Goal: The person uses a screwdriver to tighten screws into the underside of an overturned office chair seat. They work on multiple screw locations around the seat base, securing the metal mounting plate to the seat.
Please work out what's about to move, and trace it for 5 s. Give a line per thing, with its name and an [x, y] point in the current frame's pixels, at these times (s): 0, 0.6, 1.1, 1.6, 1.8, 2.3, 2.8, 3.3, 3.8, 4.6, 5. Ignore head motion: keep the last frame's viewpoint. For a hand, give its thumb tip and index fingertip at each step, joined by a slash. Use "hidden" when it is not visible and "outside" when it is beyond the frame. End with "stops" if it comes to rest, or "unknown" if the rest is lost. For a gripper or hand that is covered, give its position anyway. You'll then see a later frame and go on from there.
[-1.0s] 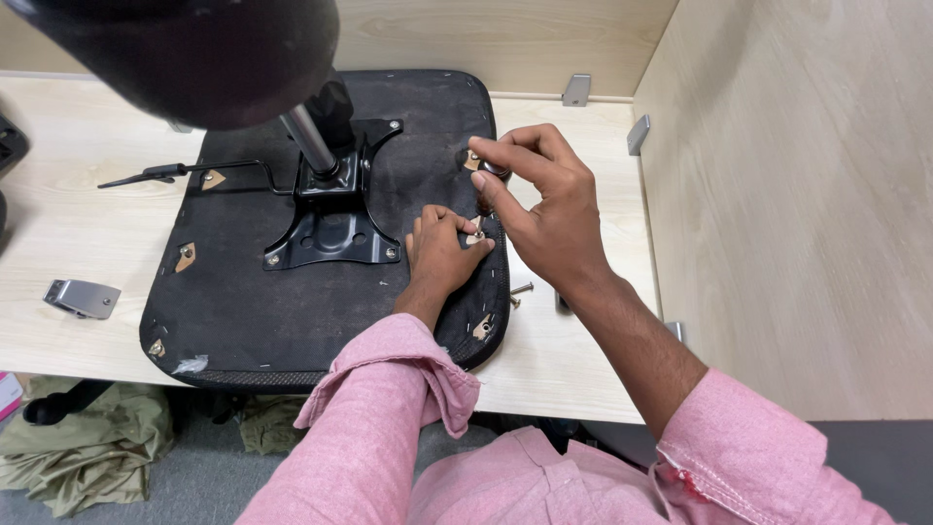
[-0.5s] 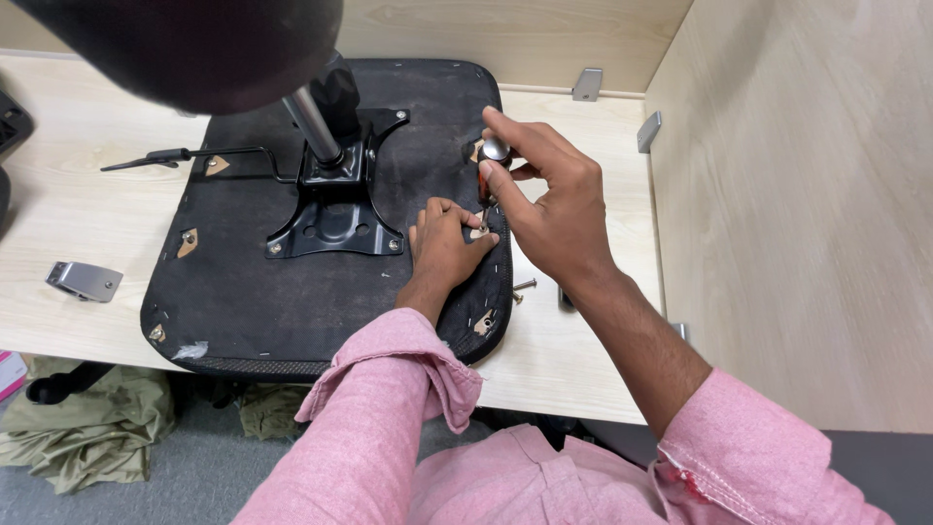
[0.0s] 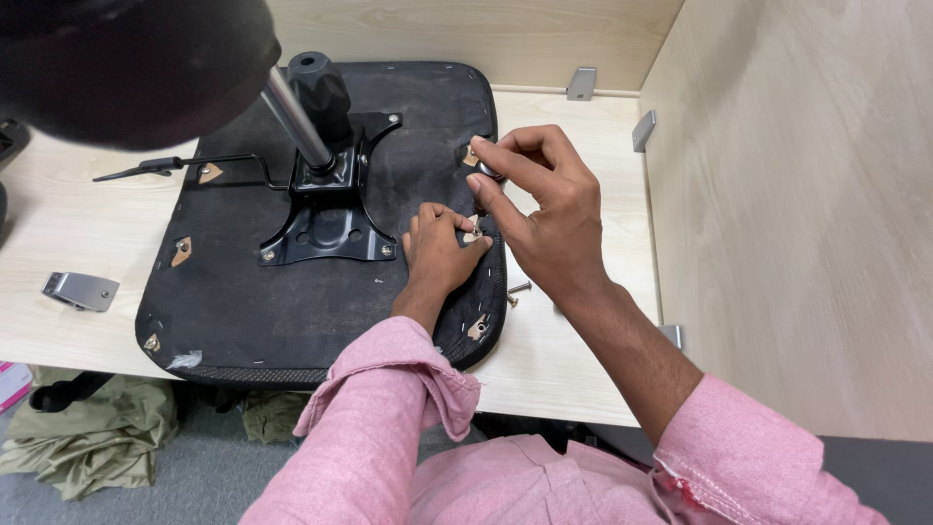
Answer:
screwdriver with silver-capped red and black handle: [485, 179] [496, 172] [495, 180] [493, 191] [497, 182] [492, 186] [478, 194] [468, 211] [475, 197] [490, 202] [487, 193]
right hand: [477, 178]/[473, 141] [495, 156]/[496, 105] [499, 183]/[489, 132] [482, 199]/[476, 156] [494, 193]/[490, 146] [493, 193]/[477, 151] [471, 205]/[462, 164] [452, 227]/[448, 187] [465, 208]/[462, 163] [483, 208]/[475, 164] [486, 208]/[473, 157]

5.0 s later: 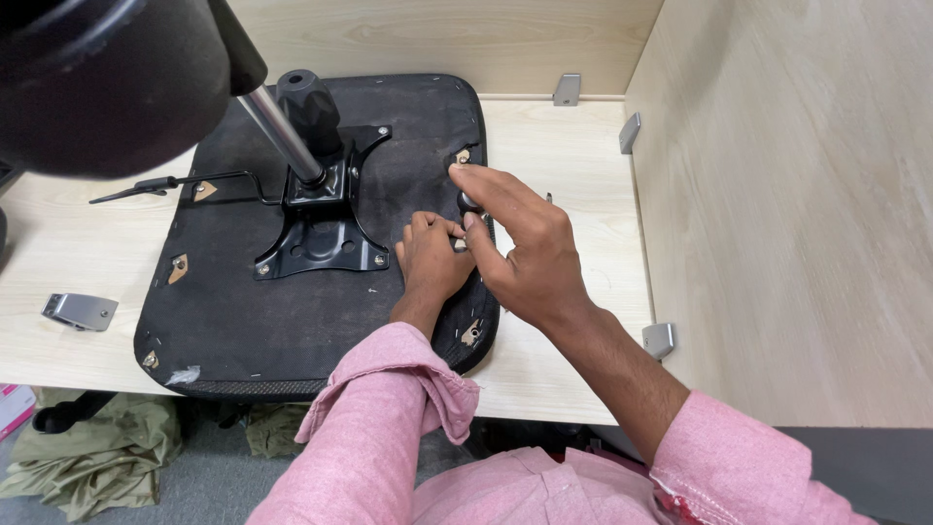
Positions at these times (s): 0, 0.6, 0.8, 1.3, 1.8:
screwdriver with silver-capped red and black handle: [468, 204] [466, 207] [465, 200] [479, 188] [489, 195]
right hand: [468, 218]/[452, 169] [451, 217]/[443, 174] [456, 217]/[454, 163] [476, 191]/[465, 142] [485, 193]/[487, 151]

